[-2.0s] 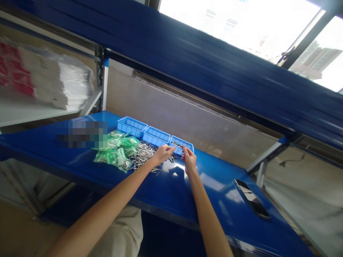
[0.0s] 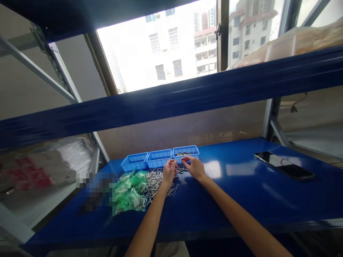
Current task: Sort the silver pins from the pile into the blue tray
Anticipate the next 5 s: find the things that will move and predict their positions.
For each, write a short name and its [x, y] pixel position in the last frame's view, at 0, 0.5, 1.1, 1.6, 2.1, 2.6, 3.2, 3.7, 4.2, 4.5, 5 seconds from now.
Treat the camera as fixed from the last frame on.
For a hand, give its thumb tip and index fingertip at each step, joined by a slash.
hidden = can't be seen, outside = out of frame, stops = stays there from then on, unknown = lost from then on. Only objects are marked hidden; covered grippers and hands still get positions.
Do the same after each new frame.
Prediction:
silver pin: [180, 162] [179, 161] [178, 158] [176, 157] [183, 158] [188, 155] hidden hidden hidden hidden hidden
left hand: [176, 161]/[177, 162] [181, 163]/[182, 162] [175, 158]/[177, 163] [174, 158]/[176, 165] [185, 167]/[186, 170] [181, 163]/[181, 169] [178, 163]/[178, 169] [178, 165]/[177, 171] [178, 164]/[178, 168] [177, 165]/[178, 167] [179, 167]/[179, 165]
right hand: [182, 161]/[181, 161] [180, 160]/[179, 160] [179, 157]/[179, 157] [178, 159]/[177, 160] [182, 158]/[183, 159] [187, 154]/[187, 156] [183, 163]/[184, 163] [181, 168]/[183, 167] [184, 169]/[182, 168] [185, 169]/[182, 167] [185, 166]/[182, 164]

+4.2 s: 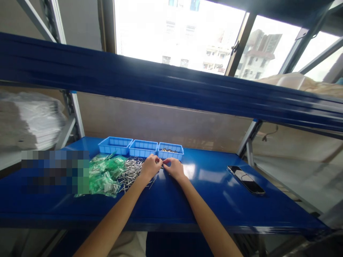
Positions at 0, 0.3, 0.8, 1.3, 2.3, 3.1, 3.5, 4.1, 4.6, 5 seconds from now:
silver pin: hidden hidden hidden [163, 160] [163, 161] [165, 155] [160, 157] [162, 154] [172, 153] hidden
left hand: [160, 159]/[160, 163] [160, 159]/[159, 161] [160, 162]/[161, 160] [158, 163]/[161, 163] [163, 164]/[161, 163] [163, 157]/[163, 156] [159, 153]/[161, 155] [160, 152]/[160, 157] [157, 155]/[157, 159] [156, 155]/[156, 159]
right hand: [164, 164]/[163, 163] [166, 164]/[163, 163] [166, 162]/[164, 159] [167, 160]/[164, 157] [166, 159]/[165, 160] [167, 153]/[165, 154] [161, 159]/[161, 161] [164, 154]/[162, 156] [173, 152]/[171, 152] [167, 156]/[166, 153]

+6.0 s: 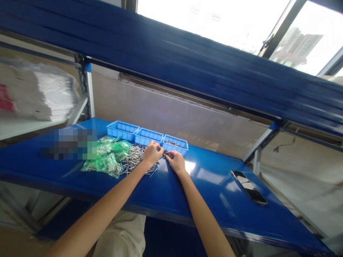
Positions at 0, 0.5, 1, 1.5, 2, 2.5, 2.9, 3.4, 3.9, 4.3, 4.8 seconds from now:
silver pin: [165, 153] [167, 149] [166, 148] [166, 146] [168, 146] [166, 147] [171, 146] [169, 146] [171, 146] hidden hidden
left hand: [161, 148]/[160, 152] [162, 147]/[162, 149] [165, 148]/[163, 150] [161, 142]/[160, 144] [165, 148]/[164, 148] [165, 142]/[164, 147] [169, 146]/[167, 151] [167, 145]/[165, 149] [161, 144]/[161, 143] [160, 146]/[161, 144] [162, 155]/[161, 155]
right hand: [166, 155]/[165, 154] [170, 149]/[169, 149] [166, 149]/[166, 148] [170, 147]/[170, 146] [170, 146]/[170, 146] [166, 148]/[165, 149] [172, 145]/[169, 149] [169, 147]/[168, 149] [172, 146]/[170, 149] [172, 146]/[172, 144] [162, 158]/[164, 155]

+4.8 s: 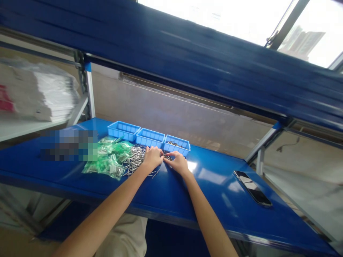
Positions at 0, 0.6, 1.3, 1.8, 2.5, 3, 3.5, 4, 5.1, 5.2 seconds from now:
silver pin: hidden [166, 152] [169, 149] [170, 144] hidden hidden hidden hidden hidden hidden
left hand: [163, 155]/[163, 156] [166, 153]/[166, 154] [168, 150]/[169, 151] [167, 144]/[166, 145] [163, 145]/[163, 141] [163, 151]/[165, 149] [165, 155]/[167, 154] stops
right hand: [164, 159]/[166, 156] [167, 154]/[165, 152] [171, 147]/[170, 149] [173, 146]/[171, 147] [178, 145]/[177, 142] [166, 159]/[171, 153] [167, 158]/[168, 156] stops

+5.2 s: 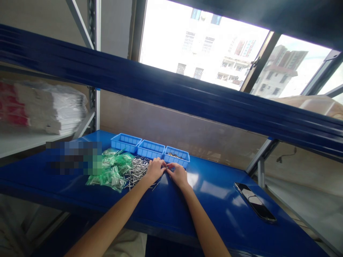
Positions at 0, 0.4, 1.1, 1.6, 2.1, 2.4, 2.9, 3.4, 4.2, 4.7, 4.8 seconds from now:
silver pin: hidden [167, 165] [168, 164] [169, 162] [171, 161] [171, 161] [168, 160] [176, 157] hidden hidden hidden
left hand: [165, 167]/[165, 167] [166, 163]/[166, 164] [166, 166]/[167, 166] [167, 166]/[168, 164] [169, 163]/[169, 164] [169, 163]/[169, 163] [166, 157]/[167, 159] [165, 159]/[166, 160] [166, 163]/[163, 164] [166, 162]/[166, 167] [165, 161]/[166, 167]
right hand: [167, 168]/[166, 167] [168, 166]/[168, 167] [170, 164]/[169, 165] [173, 161]/[171, 161] [173, 159]/[170, 159] [173, 159]/[170, 159] [170, 159]/[168, 161] [177, 158]/[175, 158] [177, 157]/[176, 152] [170, 170]/[173, 167] [170, 170]/[171, 167]

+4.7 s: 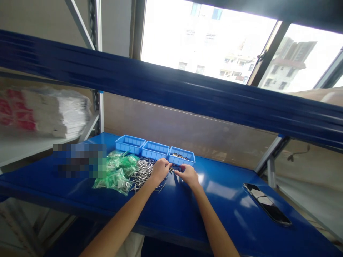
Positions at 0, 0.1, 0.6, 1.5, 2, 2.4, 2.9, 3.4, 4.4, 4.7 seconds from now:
left hand: [171, 163]/[171, 168] [170, 162]/[171, 167] [169, 165]/[171, 167] [172, 162]/[173, 164] [172, 166]/[172, 167] [173, 167]/[172, 167] [172, 164]/[173, 166] [174, 169]/[173, 168] [174, 162]/[174, 164] [172, 158]/[171, 160]
right hand: [175, 171]/[178, 168] [176, 171]/[176, 168] [172, 170]/[173, 167] [175, 169]/[174, 168] [175, 168]/[174, 167] [174, 168]/[174, 168] [175, 167]/[174, 169] [179, 163]/[178, 162] [179, 159]/[178, 161] [173, 163]/[173, 166]

